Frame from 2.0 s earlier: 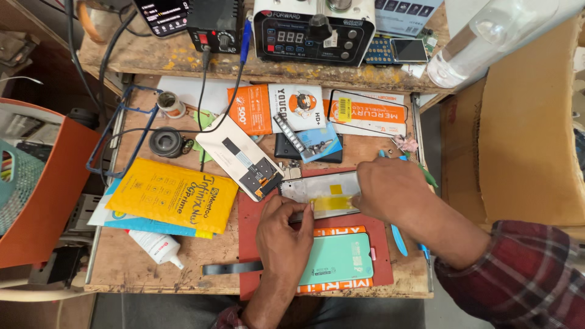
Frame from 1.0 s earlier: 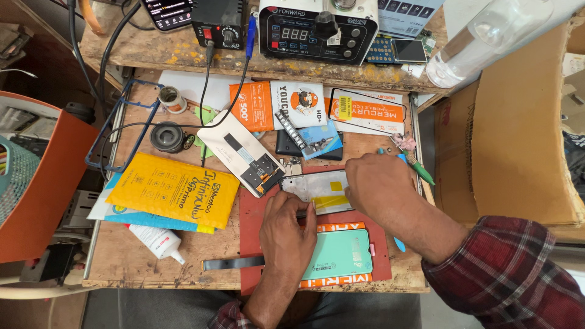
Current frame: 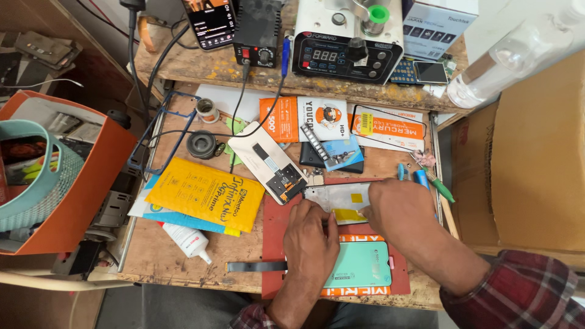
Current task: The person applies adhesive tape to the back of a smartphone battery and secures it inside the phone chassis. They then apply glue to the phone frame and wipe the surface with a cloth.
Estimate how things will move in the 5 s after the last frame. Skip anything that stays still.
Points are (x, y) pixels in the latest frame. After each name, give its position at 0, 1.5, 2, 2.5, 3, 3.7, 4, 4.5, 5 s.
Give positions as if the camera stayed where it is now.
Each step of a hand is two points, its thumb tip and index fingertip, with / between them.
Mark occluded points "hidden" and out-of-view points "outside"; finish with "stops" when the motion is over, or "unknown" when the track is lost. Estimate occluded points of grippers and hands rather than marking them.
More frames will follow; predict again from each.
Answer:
right hand: (364, 214)/(381, 206) (400, 217)/(378, 198) (409, 223)/(387, 204) (394, 224)/(395, 218) (396, 228)/(391, 219) (401, 238)/(402, 232) (391, 227)/(374, 213) (393, 215)/(386, 200) (391, 237)/(378, 221)

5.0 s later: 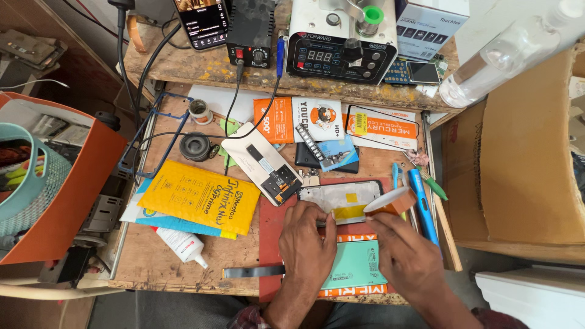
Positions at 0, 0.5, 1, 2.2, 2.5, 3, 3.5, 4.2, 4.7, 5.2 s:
roll of amber tape: (390, 203) (389, 206) (387, 199) (367, 191) (366, 191) (366, 186) (368, 188) (362, 194) stops
right hand: (384, 235)/(370, 220) (389, 245)/(370, 225) (365, 228)/(365, 219) (362, 220)/(363, 210) (363, 219)/(363, 214) (363, 216)/(361, 212) (364, 219)/(361, 214) (384, 216)/(386, 211) (372, 233)/(371, 225) (369, 230)/(368, 225)

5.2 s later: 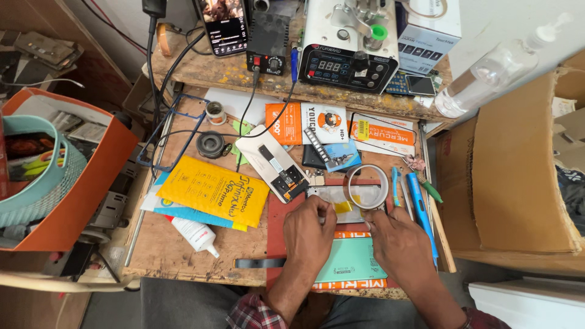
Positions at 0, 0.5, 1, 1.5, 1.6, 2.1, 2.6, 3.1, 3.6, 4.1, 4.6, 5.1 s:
strip of yellow tape: (343, 207) (333, 241) (323, 266) (329, 274) (327, 273) (330, 278) (326, 280) (320, 273) (313, 264) (312, 261) (315, 257) (310, 259)
small metal blade: (406, 230) (407, 235) (397, 241) stops
left hand: (332, 205)/(327, 211) (329, 236)/(320, 238) (326, 276)/(311, 264) (333, 290)/(316, 269) (333, 291)/(316, 266) (339, 303)/(323, 276) (330, 278)/(317, 275) (315, 258)/(304, 257) (312, 250)/(304, 244) (309, 245)/(303, 242) (310, 241)/(302, 239) (307, 240)/(301, 240)
right hand: (371, 225)/(370, 221) (397, 230)/(399, 223) (402, 245)/(401, 235) (340, 312)/(342, 281) (338, 309)/(340, 283) (337, 303)/(338, 289) (335, 306)/(334, 300) (329, 299)/(325, 294) (319, 289)/(314, 279) (323, 291)/(314, 275) (323, 280)/(320, 269) (314, 279)/(312, 270)

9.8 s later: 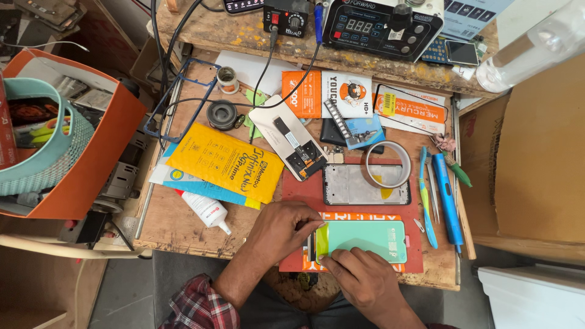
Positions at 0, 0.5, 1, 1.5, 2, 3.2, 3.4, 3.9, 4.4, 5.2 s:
strip of yellow tape: (322, 241) (321, 241) (322, 240) (322, 240) (321, 240) (322, 239) (322, 240) (322, 241) (321, 242) (320, 256)
right hand: (334, 269)/(326, 256) (334, 271)/(325, 256) (335, 271)/(325, 256) (336, 271)/(326, 255) (334, 270)/(325, 255) (336, 272)/(325, 256) (336, 272)/(325, 255) (325, 275)/(324, 262) (324, 279)/(322, 262) (324, 285)/(321, 247)

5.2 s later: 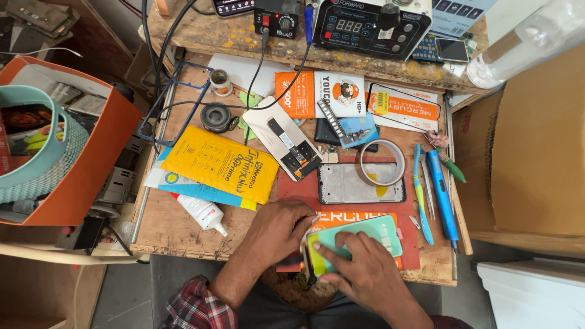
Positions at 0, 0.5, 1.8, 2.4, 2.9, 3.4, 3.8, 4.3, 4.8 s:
strip of yellow tape: (315, 253) (317, 242) (313, 230) stops
phone screen with mint-green film and flex cable: (355, 243) (353, 240) (332, 245) stops
left hand: (314, 219)/(311, 219) (318, 234)/(311, 213) (331, 306)/(320, 252) stops
right hand: (320, 281)/(316, 244) (349, 250)/(350, 225) (327, 233)/(333, 230) (311, 226)/(309, 220) (311, 229)/(307, 219) (311, 233)/(308, 223) (313, 237)/(310, 226) (327, 235)/(324, 228) (315, 226)/(309, 214)

